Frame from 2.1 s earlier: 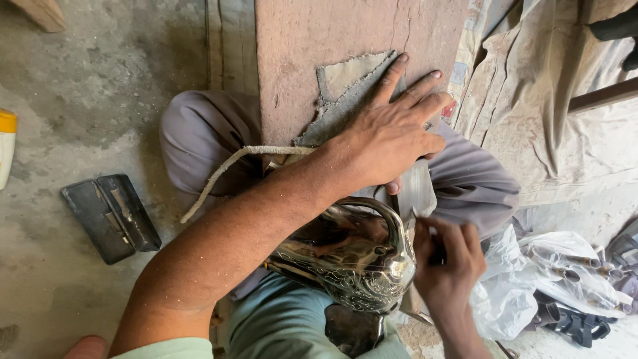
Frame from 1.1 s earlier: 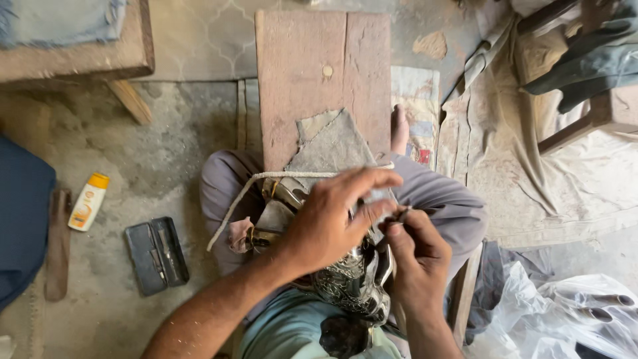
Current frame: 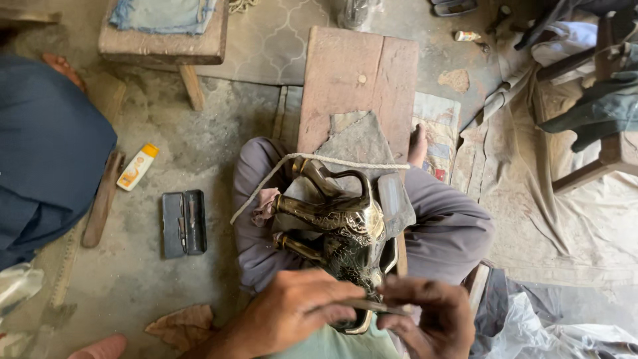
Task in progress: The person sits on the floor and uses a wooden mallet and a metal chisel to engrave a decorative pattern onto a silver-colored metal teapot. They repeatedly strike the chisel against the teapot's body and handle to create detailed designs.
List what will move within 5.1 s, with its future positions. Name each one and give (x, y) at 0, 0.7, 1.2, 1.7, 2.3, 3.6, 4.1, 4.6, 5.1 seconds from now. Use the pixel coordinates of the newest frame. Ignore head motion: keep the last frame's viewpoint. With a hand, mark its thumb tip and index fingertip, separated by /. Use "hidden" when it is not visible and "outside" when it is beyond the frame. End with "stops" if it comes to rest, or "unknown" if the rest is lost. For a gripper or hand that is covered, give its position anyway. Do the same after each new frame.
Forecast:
metal chisel: (371, 306) (296, 185) (373, 177) (398, 207) (407, 211) (407, 217) (413, 255) (416, 211) (418, 213)
wooden mallet stick: (402, 255) (424, 258) (497, 220) (493, 215) (523, 231) (518, 265) (508, 316) (507, 254) (545, 239)
left hand: (350, 314)/(359, 284) (307, 193)/(304, 181) (375, 199)/(376, 175) (378, 214)/(406, 199) (386, 220)/(415, 204) (380, 214)/(415, 214) (384, 231)/(414, 242) (407, 228)/(424, 199) (403, 227)/(426, 202)
right hand: (389, 314)/(418, 290) (419, 292)/(431, 274) (468, 258)/(481, 247) (490, 248)/(514, 228) (492, 258)/(513, 234) (489, 278)/(510, 261) (472, 285)/(505, 280) (494, 277)/(518, 263) (491, 274)/(508, 247)

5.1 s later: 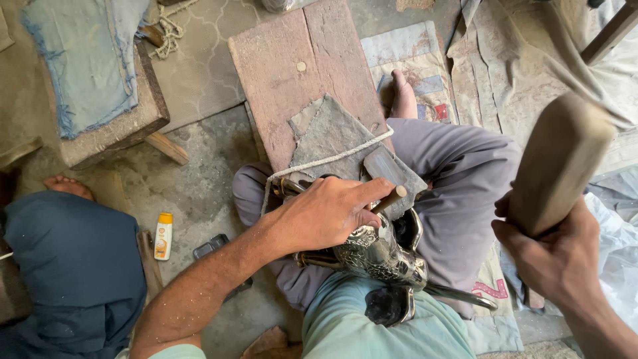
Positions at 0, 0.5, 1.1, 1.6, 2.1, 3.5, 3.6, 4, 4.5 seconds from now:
metal chisel: (388, 200) (386, 202) (387, 206) (405, 229) (374, 191) (378, 199) (378, 198) (379, 201) (371, 198)
wooden mallet stick: (556, 165) (483, 196) (497, 208) (565, 255) (507, 229) (505, 177) (556, 149) (552, 157) (462, 192)
left hand: (379, 221)/(391, 186) (379, 222)/(385, 191) (372, 220)/(388, 197) (370, 224)/(415, 220) (366, 207)/(382, 183) (369, 218)/(381, 193) (367, 216)/(384, 189) (366, 216)/(389, 186) (365, 213)/(373, 192)
right hand: (509, 223)/(520, 185) (505, 230)/(516, 197) (505, 245)/(516, 211) (490, 248)/(511, 235) (510, 256)/(527, 238) (513, 212)/(524, 176) (506, 215)/(521, 176) (501, 220)/(517, 186) (520, 220)/(513, 179)

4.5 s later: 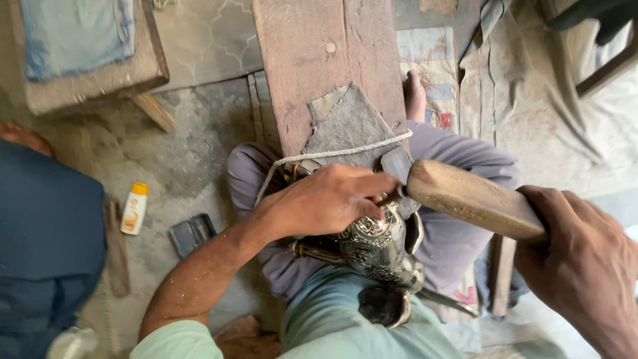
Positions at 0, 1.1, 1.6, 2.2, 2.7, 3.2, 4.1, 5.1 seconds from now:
metal chisel: (391, 195) (360, 179) (367, 187) (372, 189) (370, 194) (372, 183) (353, 171) (364, 203)
wooden mallet stick: (477, 200) (428, 86) (453, 149) (478, 144) (449, 168) (477, 137) (463, 107) (533, 110)
left hand: (381, 210)/(395, 190) (369, 202)/(361, 177) (373, 208)/(367, 181) (376, 214)/(370, 187) (375, 213)/(377, 178) (374, 208)/(376, 180) (363, 194)/(356, 172) (371, 218)/(358, 185)
right hand: (529, 232)/(530, 194) (517, 105)/(482, 63) (526, 157)/(507, 111) (540, 171)/(517, 125) (525, 186)/(510, 141) (525, 181)/(520, 140) (527, 146)/(511, 104) (511, 163)/(505, 127)

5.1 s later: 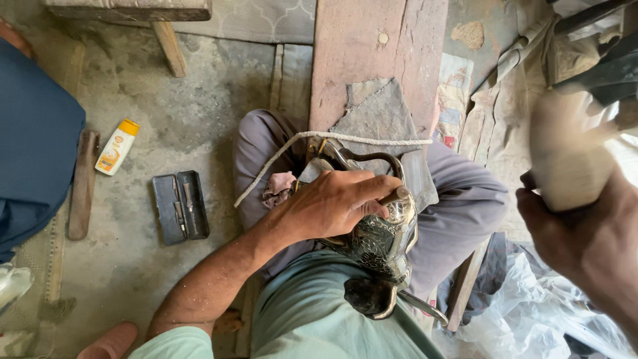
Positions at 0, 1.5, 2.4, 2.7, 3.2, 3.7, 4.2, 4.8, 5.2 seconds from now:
metal chisel: (393, 196) (371, 168) (372, 178) (372, 176) (377, 180) (384, 171) (340, 181) stops
wooden mallet stick: (568, 152) (491, 168) (440, 149) (432, 127) (450, 166) (462, 155) (412, 136) (365, 131) (375, 142)
left hand: (387, 213)/(401, 176) (382, 193)/(371, 171) (382, 195)/(373, 169) (381, 195)/(374, 172) (384, 195)/(384, 170) (384, 188)/(387, 162) (359, 191)/(344, 188) stops
right hand: (532, 192)/(541, 160) (548, 199)/(548, 151) (522, 155)/(499, 127) (514, 165)/(504, 134) (521, 192)/(518, 158) (534, 177)/(531, 138) (502, 140)/(479, 106) (447, 101)/(420, 80) (468, 125)/(450, 100)

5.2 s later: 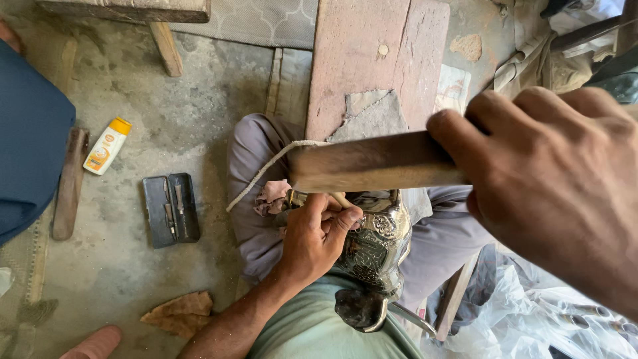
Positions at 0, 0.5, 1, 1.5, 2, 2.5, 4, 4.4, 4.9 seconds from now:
metal chisel: (343, 202) (346, 203) (350, 206) (348, 207) (343, 185) (350, 193) (371, 211) stops
wooden mallet stick: (381, 164) (383, 171) (384, 172) (403, 180) (373, 132) (393, 159) (450, 185) (522, 98) (516, 101)
left hand: (357, 209)/(344, 206) (359, 214)/(349, 208) (361, 216)/(350, 208) (363, 215)/(354, 200) (363, 203)/(350, 195) (365, 203)/(352, 198) (383, 221)/(369, 207) (384, 222)/(373, 205) (382, 224)/(376, 202)
right hand: (476, 155)/(460, 128) (477, 182)/(466, 137) (480, 191)/(472, 151) (495, 190)/(476, 153) (456, 136)/(441, 110) (487, 163)/(460, 123) (540, 187)/(520, 137) (523, 179)/(528, 129) (517, 188)/(522, 142)

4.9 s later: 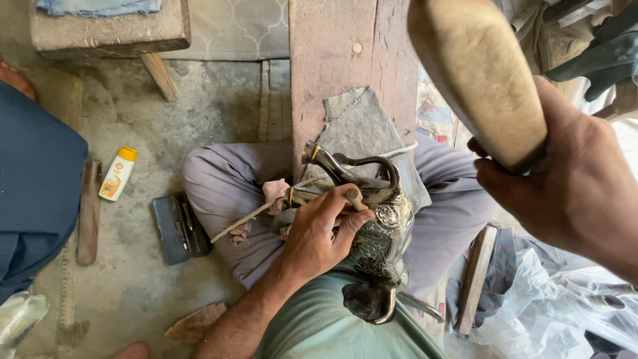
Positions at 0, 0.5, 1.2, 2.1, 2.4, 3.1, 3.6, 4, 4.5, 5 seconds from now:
metal chisel: (357, 202) (361, 203) hidden (369, 209) (370, 210) (356, 208) (346, 206) (348, 206) hidden hidden
wooden mallet stick: (478, 80) (482, 105) (437, 174) (479, 174) (461, 189) (400, 178) (385, 169) (377, 159) (394, 189) (412, 178)
left hand: (370, 216)/(361, 196) (371, 218)/(362, 198) (372, 221)/(367, 203) (374, 224)/(373, 204) (374, 226)/(373, 197) (357, 213)/(346, 200) (357, 212)/(349, 206) (359, 215)/(354, 208) (363, 219)/(357, 206) (364, 222)/(357, 204)
right hand: (494, 164)/(492, 118) (493, 167)/(493, 122) (491, 173)/(493, 130) (505, 188)/(510, 145) (509, 192)/(504, 165) (458, 167)/(449, 126) (463, 154)/(444, 132) (451, 170)/(437, 130) (472, 184)/(455, 145) (486, 182)/(466, 146)

